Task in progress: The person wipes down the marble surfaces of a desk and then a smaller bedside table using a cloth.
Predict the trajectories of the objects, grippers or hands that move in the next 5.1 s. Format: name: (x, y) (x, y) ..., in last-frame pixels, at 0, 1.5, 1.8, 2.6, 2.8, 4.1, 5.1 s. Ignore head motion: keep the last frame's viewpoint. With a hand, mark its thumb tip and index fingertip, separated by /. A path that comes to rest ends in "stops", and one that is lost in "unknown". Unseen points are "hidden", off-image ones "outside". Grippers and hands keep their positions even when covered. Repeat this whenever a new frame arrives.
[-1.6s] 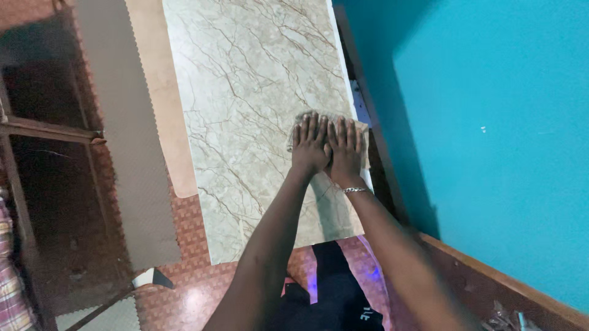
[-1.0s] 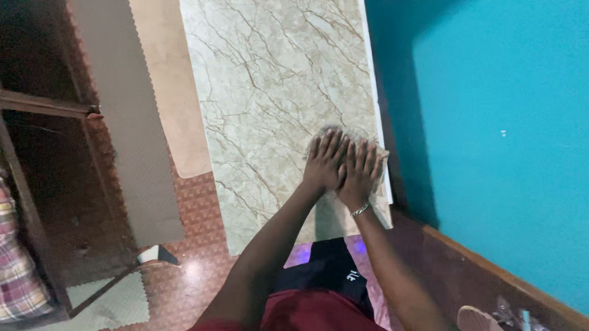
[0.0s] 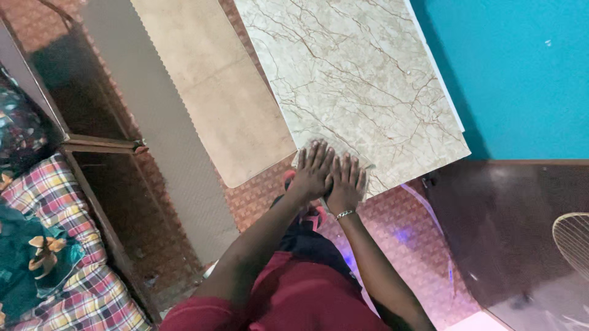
beige checked cleaning cloth: (331, 171) (265, 26) (257, 10) outside (260, 20) (303, 132) (332, 190)
left hand: (332, 174)/(330, 148) (258, 31)/(262, 4) (251, 24)/outside outside (237, 31)/(259, 12) (281, 120)/(309, 123) (312, 182)/(335, 187)
right hand: (330, 178)/(337, 157) (260, 41)/(269, 16) (251, 25)/(259, 1) outside (236, 30)/(257, 13) (307, 139)/(304, 138) (333, 191)/(347, 211)

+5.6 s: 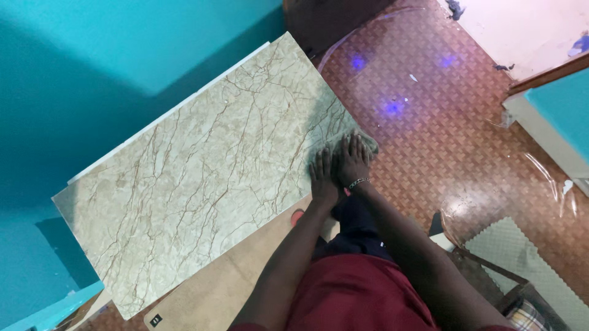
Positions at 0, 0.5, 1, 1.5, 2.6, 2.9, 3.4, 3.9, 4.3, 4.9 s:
beige checked cleaning cloth: (342, 153) (320, 90) (308, 84) (326, 113) (274, 54) (279, 58) (221, 91) (231, 86) (217, 106) (282, 107)
left hand: (340, 177)/(333, 151) (338, 111)/(327, 86) (334, 93)/(316, 73) (352, 127)/(329, 110) (300, 64)/(274, 67) (306, 69)/(280, 75) (246, 74)/(220, 89) (258, 68)/(241, 93) (240, 90)/(226, 115) (309, 95)/(295, 119)
right hand: (335, 155)/(346, 135) (325, 95)/(334, 79) (322, 83)/(326, 64) (330, 113)/(339, 87) (279, 68)/(259, 56) (285, 75)/(264, 63) (221, 92)/(201, 83) (242, 89)/(220, 92) (225, 112)/(203, 117) (295, 117)/(272, 122)

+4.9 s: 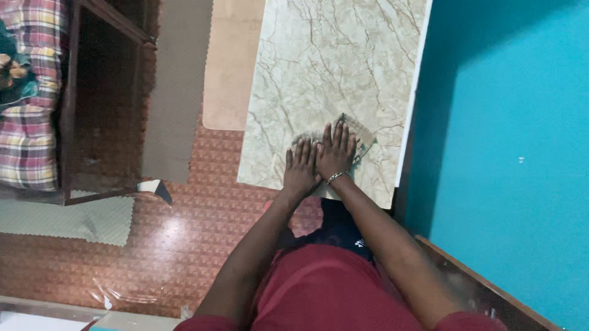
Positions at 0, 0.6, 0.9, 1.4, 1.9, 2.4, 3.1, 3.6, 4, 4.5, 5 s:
beige checked cleaning cloth: (333, 143) (309, 182) (331, 176) (277, 148) (268, 135) (257, 124) (270, 58) (285, 30) outside outside outside
left hand: (322, 173)/(315, 143) (299, 207)/(295, 176) (317, 199)/(320, 172) (264, 173)/(257, 147) (242, 150)/(251, 123) (244, 126)/(256, 108) (255, 56)/(272, 37) (266, 20)/(288, 12) outside outside outside
right hand: (318, 146)/(330, 124) (301, 188)/(312, 168) (324, 182)/(342, 163) (265, 155)/(273, 132) (256, 133)/(274, 115) (251, 125)/(272, 118) (266, 67)/(285, 56) (273, 19)/(296, 30) outside outside outside

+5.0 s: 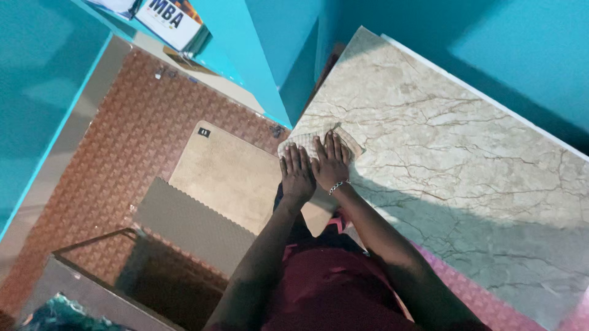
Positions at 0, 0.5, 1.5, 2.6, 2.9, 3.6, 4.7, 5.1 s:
beige checked cleaning cloth: (320, 146) (345, 84) (381, 47) (333, 170) (376, 197) (354, 183) (506, 285) (515, 283)
left hand: (311, 166)/(299, 148) (327, 95)/(318, 80) (363, 62)/(364, 36) (316, 190)/(319, 164) (354, 210)/(367, 189) (341, 196)/(353, 175) (485, 286)/(512, 277) (500, 276)/(523, 263)
right hand: (312, 159)/(317, 137) (325, 87)/(332, 70) (366, 52)/(381, 36) (322, 183)/(335, 165) (361, 210)/(382, 200) (350, 198)/(364, 179) (501, 283)/(527, 292) (497, 268)/(529, 268)

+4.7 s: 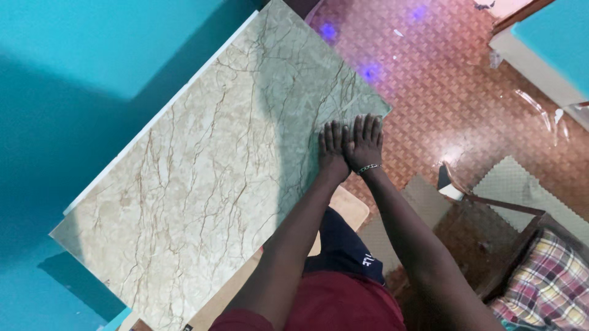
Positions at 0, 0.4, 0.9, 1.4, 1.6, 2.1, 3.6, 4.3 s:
beige checked cleaning cloth: (352, 133) (345, 134) (309, 143) (281, 61) (267, 35) (207, 88) (310, 163) outside
left hand: (350, 152)/(345, 126) (334, 149)/(323, 127) (302, 156)/(289, 138) (275, 76)/(260, 58) (261, 52)/(245, 35) (219, 112)/(190, 97) (318, 185)/(297, 166) outside
right hand: (348, 138)/(361, 116) (330, 142)/(334, 114) (299, 150)/(298, 122) (270, 69)/(268, 39) (258, 45)/(254, 14) (203, 103)/(188, 76) (310, 172)/(297, 152) outside

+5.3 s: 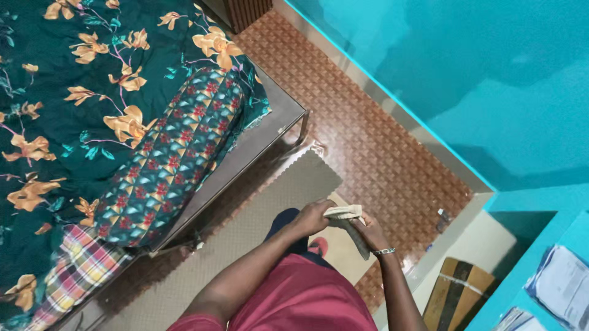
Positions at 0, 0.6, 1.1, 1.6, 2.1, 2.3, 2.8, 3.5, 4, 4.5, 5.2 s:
beige checked cleaning cloth: (345, 220) (343, 98) (336, 22) outside outside outside outside outside outside outside outside
left hand: (327, 219)/(335, 207) (339, 81)/(339, 81) (328, 24)/(328, 22) outside outside outside outside outside outside outside outside
right hand: (351, 220)/(347, 214) (357, 94)/(359, 85) (348, 17)/(348, 13) outside outside outside outside outside outside outside outside

